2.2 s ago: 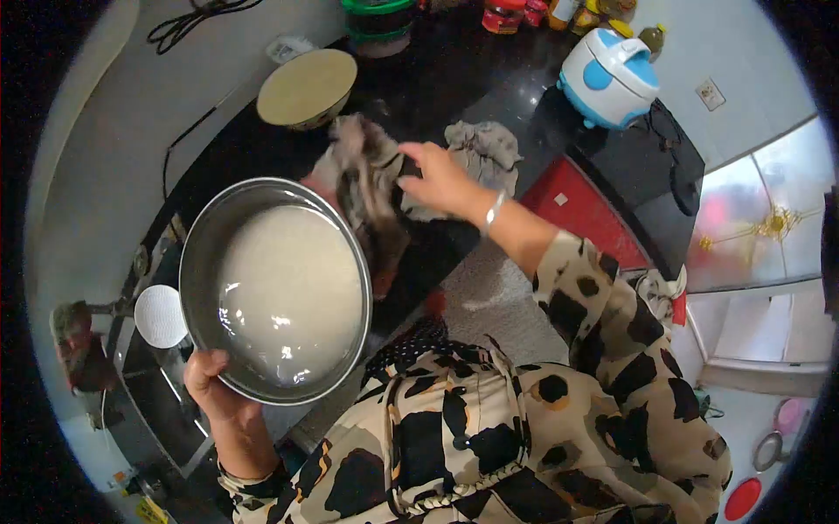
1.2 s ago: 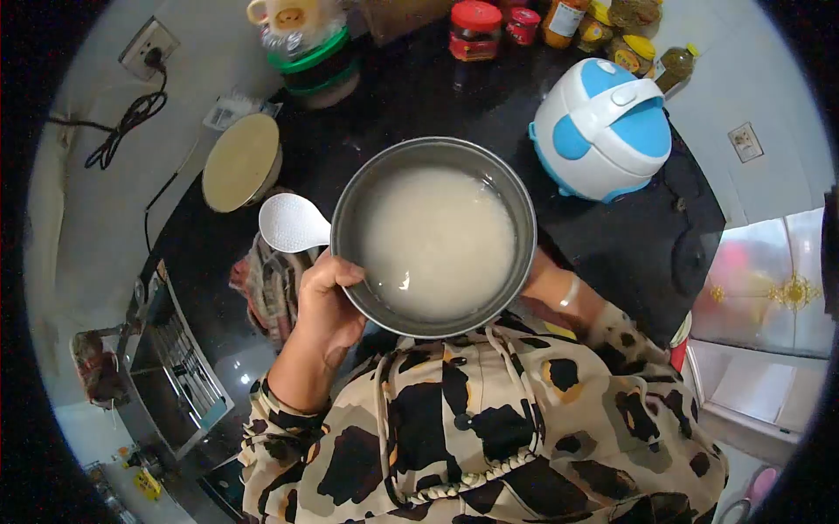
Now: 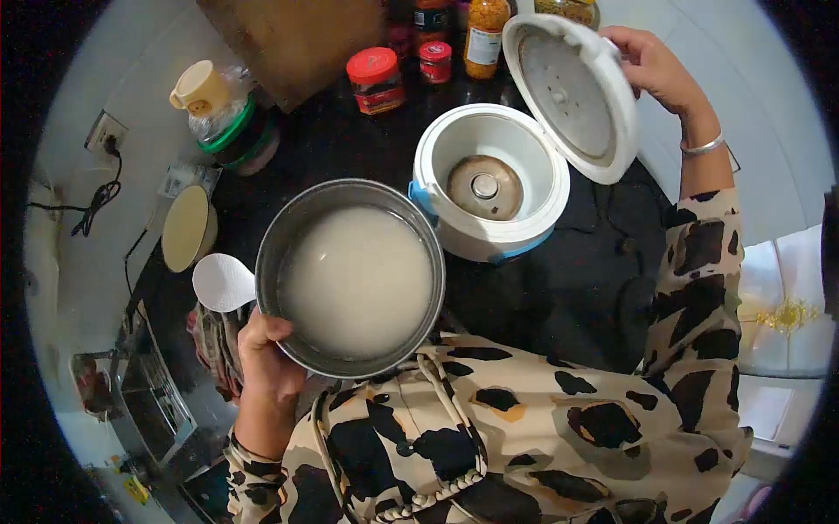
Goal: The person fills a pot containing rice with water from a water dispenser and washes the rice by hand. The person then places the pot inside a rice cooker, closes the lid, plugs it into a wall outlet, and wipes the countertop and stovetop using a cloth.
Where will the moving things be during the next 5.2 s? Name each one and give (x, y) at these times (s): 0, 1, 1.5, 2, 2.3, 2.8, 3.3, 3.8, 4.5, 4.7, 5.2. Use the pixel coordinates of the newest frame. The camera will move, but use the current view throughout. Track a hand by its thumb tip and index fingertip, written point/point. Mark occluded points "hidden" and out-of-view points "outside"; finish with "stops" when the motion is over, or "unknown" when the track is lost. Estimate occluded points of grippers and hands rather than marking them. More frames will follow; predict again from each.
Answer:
metal inner pot with rice: (350, 279) (507, 134) (504, 148) (500, 160) (499, 165) (497, 163) (497, 163) hidden hidden hidden hidden
white rice paddle: (228, 284) (377, 65) (411, 61) (426, 94) (435, 98) (227, 91) (137, 423) (243, 226) (491, 186) (493, 161) (491, 181)
white and blue rice cooker: (489, 183) (490, 187) (490, 187) (490, 187) (490, 187) (490, 187) (486, 177) (480, 182) (482, 177) (490, 176) (506, 183)
left hand: (282, 329)/(297, 280) (436, 89)/(455, 121) (463, 101)/(440, 137) (442, 145)/(416, 144) (441, 139)/(413, 146) (238, 123)/(235, 151) (149, 396)/(148, 399) (252, 276)/(213, 225) (471, 242)/(461, 217) (479, 207)/(459, 199) (476, 247)/(467, 214)
right hand: (608, 74)/(588, 52) (579, 161)/(571, 127) (563, 175)/(555, 143) (556, 183)/(551, 153) (548, 185)/(552, 157) (689, 158)/(692, 141) (537, 206)/(544, 152) (463, 103)/(464, 69) (531, 261)/(528, 246) (529, 256)/(522, 238) (533, 262)/(529, 244)

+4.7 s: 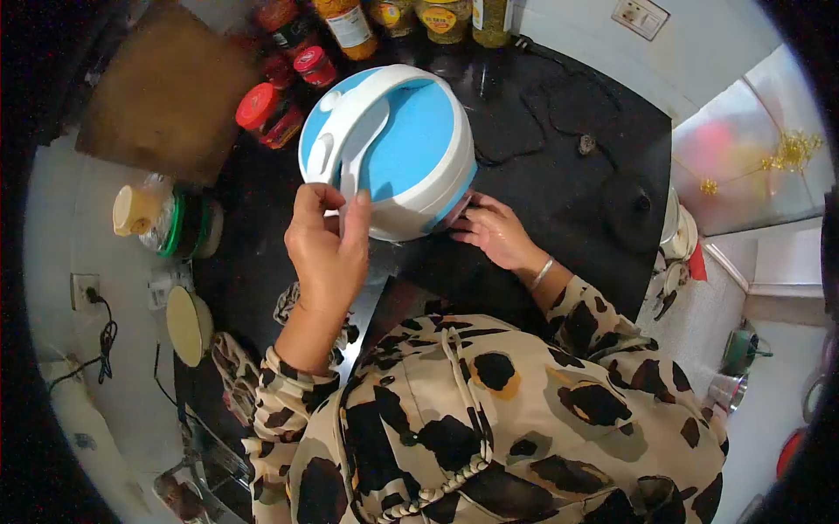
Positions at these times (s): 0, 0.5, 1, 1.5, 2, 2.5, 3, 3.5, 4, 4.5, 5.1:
white rice paddle: (359, 144) (363, 165) (364, 156) (362, 170) stops
small grey cloth: (288, 304) (288, 304) (288, 304) (288, 304) (288, 304) (288, 304) (288, 304) (288, 304) (288, 304) (288, 304) (323, 309)
dark grey power plug with cord: (586, 144) (586, 144) (590, 149) (644, 29) (594, 157) (594, 157) (594, 157) (594, 157) (594, 157) (594, 157) hidden
black power plug with cord: (523, 43) (523, 43) (523, 43) (523, 43) (523, 43) (545, 48) (654, 21) (634, 25) (628, 27) stops
left hand: (361, 197)/(339, 200) (373, 238)/(351, 210) (364, 226)/(344, 203) (348, 217)/(325, 201) (336, 229)/(312, 220) (315, 259)/(296, 252) (311, 240)/(305, 233) (305, 251)/(300, 249) (315, 253)/(308, 249) (310, 262)/(300, 258) (332, 332)/(296, 321)
right hand: (470, 210)/(458, 194) (478, 213)/(468, 197) (605, 133)/(596, 131) (635, 48)/(632, 55) (605, 99)/(607, 100) (542, 56)/(539, 57) (662, 25)/(645, 35) (631, 28)/(619, 34) (624, 31)/(621, 37) (627, 32)/(627, 46) (407, 217)/(365, 181)

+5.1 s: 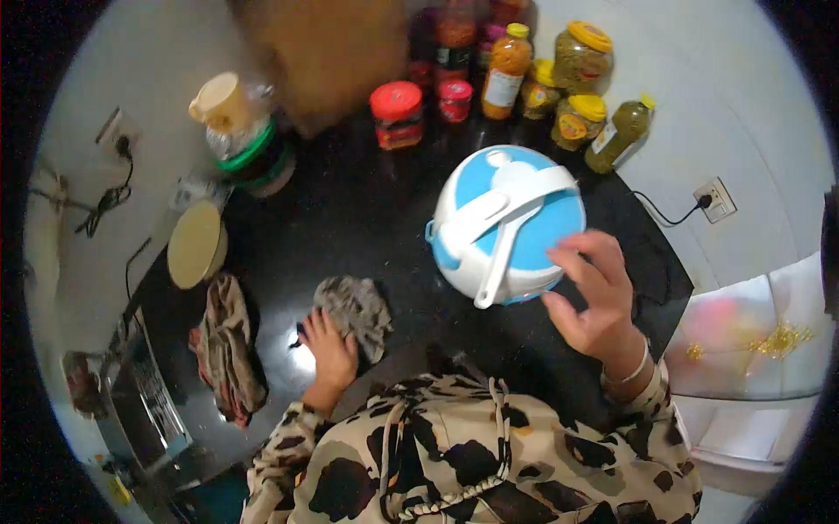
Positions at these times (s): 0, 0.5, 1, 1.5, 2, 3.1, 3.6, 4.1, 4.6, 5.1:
white and blue rice cooker: (506, 225) (513, 228) (595, 229) stops
small grey cloth: (353, 312) (361, 294) (442, 158) (492, 228) (511, 138) (361, 201) (406, 213) (387, 197) (450, 303) (350, 238)
left hand: (354, 338)/(324, 309) (373, 314)/(359, 279) (450, 169)/(454, 147) (495, 235)/(519, 218) (530, 148)/(532, 134) (365, 206)/(370, 191) (401, 223)/(407, 212) (381, 200)/(387, 185) (437, 322)/(454, 306) (349, 259)/(352, 240)
right hand: (552, 295)/(555, 258) (463, 268)/(451, 232) (582, 252)/(575, 238) (645, 263)/(645, 250) (656, 309)/(656, 307) (574, 387)/(575, 381) (558, 403)/(558, 405) (531, 391)/(537, 388) (494, 368)/(494, 364) (460, 381)/(458, 370)

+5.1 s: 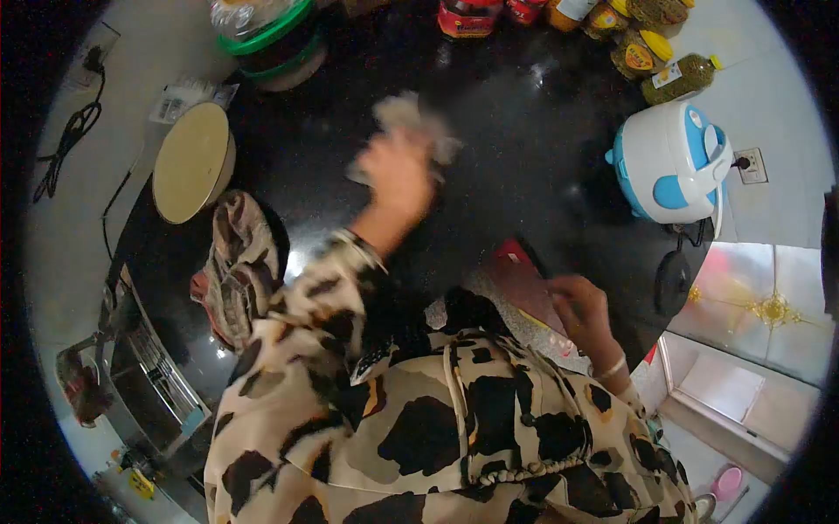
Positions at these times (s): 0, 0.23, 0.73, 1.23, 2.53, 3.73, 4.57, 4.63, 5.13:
small grey cloth: (406, 135) (482, 231) (556, 218) (637, 330) (539, 268) (249, 216) (231, 418) (218, 411) (172, 361)
brown and red towel: (239, 269) (239, 269) (239, 269) (239, 269) (260, 295) (240, 499) (237, 497) (237, 498) outside
left hand: (414, 160)/(417, 137) (484, 261)/(499, 227) (430, 298)/(433, 268) (477, 345)/(484, 334) (240, 314)/(228, 293) (235, 511)/(231, 496) (230, 508)/(223, 496) (230, 509)/(224, 496) (239, 509)/(233, 498)
right hand: (552, 305)/(552, 292) (511, 266)/(511, 244) (561, 217)/(576, 188) (627, 347)/(637, 336) (553, 259)/(553, 243) (246, 240)/(244, 229) (243, 420)/(233, 422) (227, 404)/(219, 406) (188, 372)/(181, 374)

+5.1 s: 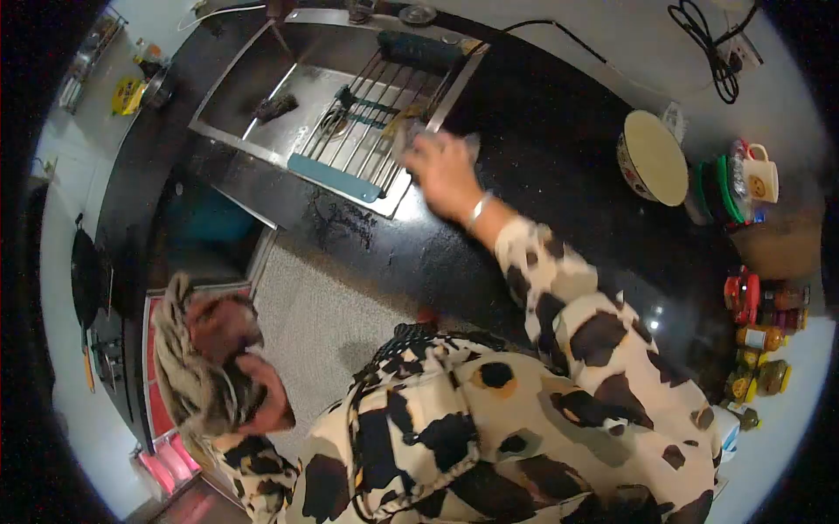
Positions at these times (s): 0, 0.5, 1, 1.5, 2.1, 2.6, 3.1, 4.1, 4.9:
small grey cloth: (433, 144) (675, 316) (548, 273) (682, 327) (644, 176) (575, 104) (603, 97) (702, 252) (712, 251)
brown and red towel: (216, 360) (301, 264) (448, 195) (490, 169) stops
cream enamel bowl: (653, 159) (653, 159) (653, 159) (653, 159) (589, 137) (479, 168) (476, 170) (598, 197) (610, 118)
left hand: (241, 326)/(248, 303) (276, 303)/(285, 274) (492, 169)/(504, 128) (622, 152)/(603, 136) (560, 155)/(542, 141) (436, 210)/(420, 190) (437, 222)/(418, 199) (567, 217)/(560, 199) (593, 131)/(585, 121)
right hand: (427, 173)/(412, 158) (658, 323)/(671, 315) (542, 301)/(546, 285) (667, 336)/(679, 329) (630, 187)/(635, 173) (576, 111)/(572, 104) (589, 110)/(585, 97) (692, 261)/(700, 251) (709, 244)/(712, 241)

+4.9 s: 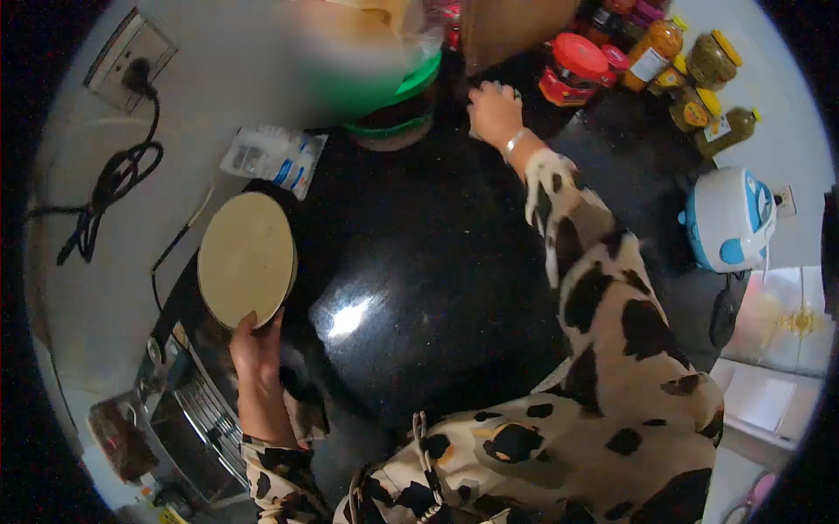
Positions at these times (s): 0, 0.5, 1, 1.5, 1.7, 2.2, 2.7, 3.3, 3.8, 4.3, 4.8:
small grey cloth: (482, 111) (643, 193) (461, 375) (492, 368) (423, 458) (361, 457) (293, 499) (234, 501) (223, 518) (258, 513) (218, 513)
left hand: (250, 312)/(246, 296) (260, 336)/(275, 323) (354, 445)/(355, 426) (397, 482)/(398, 471) (408, 502)/(407, 490) outside outside outside outside outside outside
right hand: (470, 114)/(469, 104) (628, 194)/(638, 183) (482, 380)/(469, 375) (511, 386)/(498, 377) (443, 467)/(427, 470) (378, 460)/(355, 458) (309, 501)/(287, 500) (249, 507)/(237, 503) (233, 519)/(229, 521) (262, 511)/(254, 515) (225, 518)/(211, 513)

